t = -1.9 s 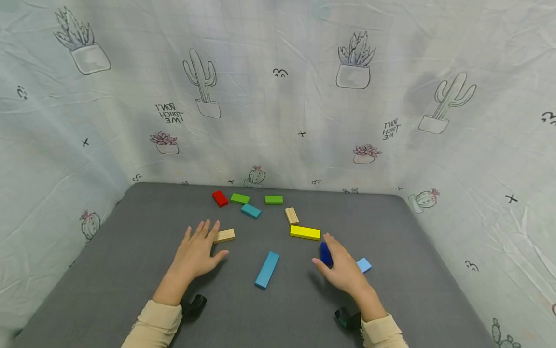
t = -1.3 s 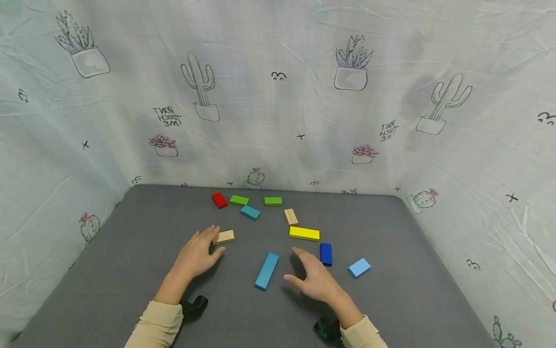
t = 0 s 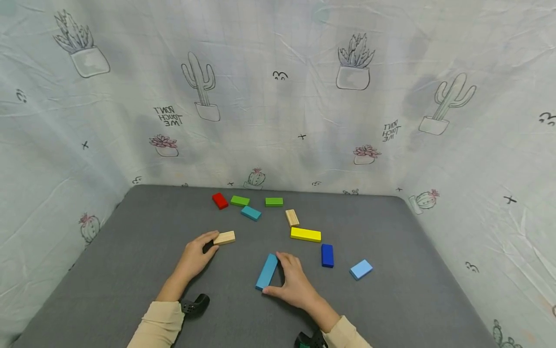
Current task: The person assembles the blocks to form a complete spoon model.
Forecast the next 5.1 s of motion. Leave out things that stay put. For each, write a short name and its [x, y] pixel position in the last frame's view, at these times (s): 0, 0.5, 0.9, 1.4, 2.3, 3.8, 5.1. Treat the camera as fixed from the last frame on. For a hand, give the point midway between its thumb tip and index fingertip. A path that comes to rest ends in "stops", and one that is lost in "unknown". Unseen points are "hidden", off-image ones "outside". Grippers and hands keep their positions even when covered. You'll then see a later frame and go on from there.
long teal-blue block: [267, 272] [267, 271] [269, 269] [271, 268] [273, 255] stops
plain wooden block: [224, 238] [224, 237] [224, 237] [224, 238] [223, 237] [224, 237] [251, 230]
left hand: [213, 241] [213, 241] [214, 241] [214, 241] [214, 240] [213, 240] [241, 231]
right hand: [266, 273] [267, 273] [269, 271] [272, 269] [274, 256] stops

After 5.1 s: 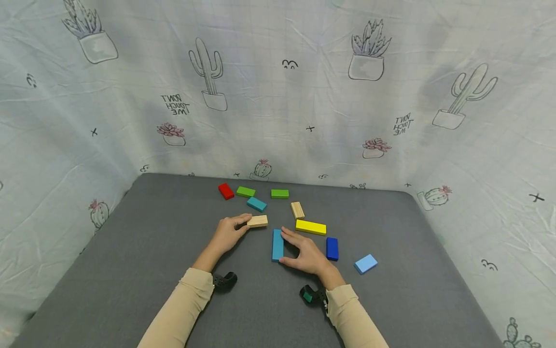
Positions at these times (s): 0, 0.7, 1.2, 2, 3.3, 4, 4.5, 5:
plain wooden block: [257, 221] [276, 222] [279, 224] stops
left hand: [247, 222] [268, 222] [271, 225] [275, 229] [276, 233] unknown
right hand: [277, 248] [276, 251] [277, 250] [277, 250] [295, 242] [351, 254] [366, 260] [365, 266]

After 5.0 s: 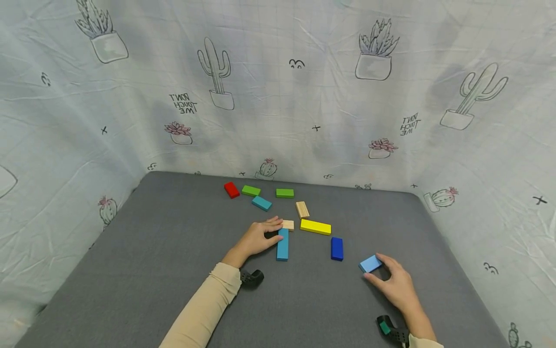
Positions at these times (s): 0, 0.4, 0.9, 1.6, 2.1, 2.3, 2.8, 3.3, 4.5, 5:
light blue block: [370, 264] [370, 264] [370, 263] [355, 261] [329, 262] [315, 263] [292, 269] [283, 272] stops
right hand: [370, 266] [370, 266] [369, 264] [353, 262] [325, 264] [312, 265] [288, 270] [278, 274] stops

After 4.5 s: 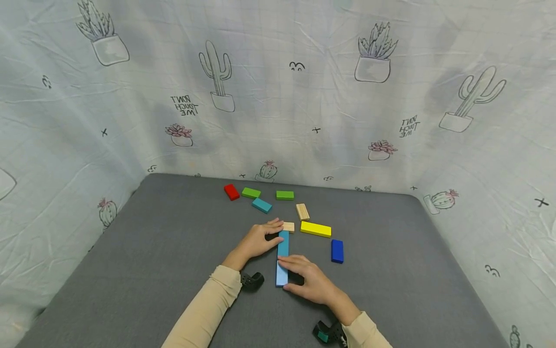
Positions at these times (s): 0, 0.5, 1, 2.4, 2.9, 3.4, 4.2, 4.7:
dark blue block: [337, 251] [337, 251] [337, 251] [337, 251] [336, 252] [336, 251] [311, 263] [291, 286]
right hand: [277, 275] [277, 275] [277, 275] [334, 251] [338, 254] [337, 253] [312, 265] [290, 288]

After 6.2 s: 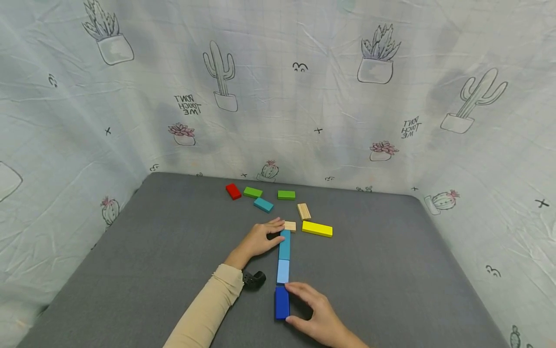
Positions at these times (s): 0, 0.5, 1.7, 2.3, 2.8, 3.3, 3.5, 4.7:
right hand: [281, 305] [281, 304] [281, 302] [280, 300] [281, 299] [301, 270] [311, 257] [326, 230]

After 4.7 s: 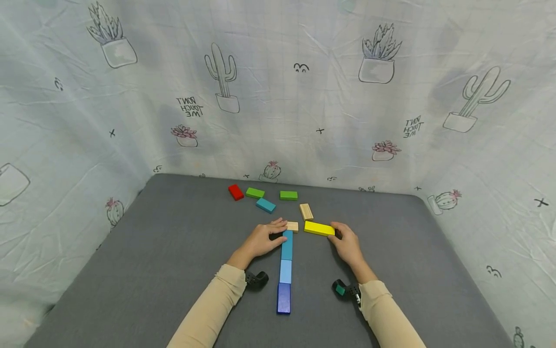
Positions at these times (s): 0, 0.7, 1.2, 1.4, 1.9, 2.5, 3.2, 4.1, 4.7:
long yellow block: [320, 229] [317, 223] [296, 215] [291, 214] stops
right hand: [328, 231] [325, 226] [305, 218] [300, 216] [296, 215] [297, 215] [296, 217] [301, 215] [308, 212]

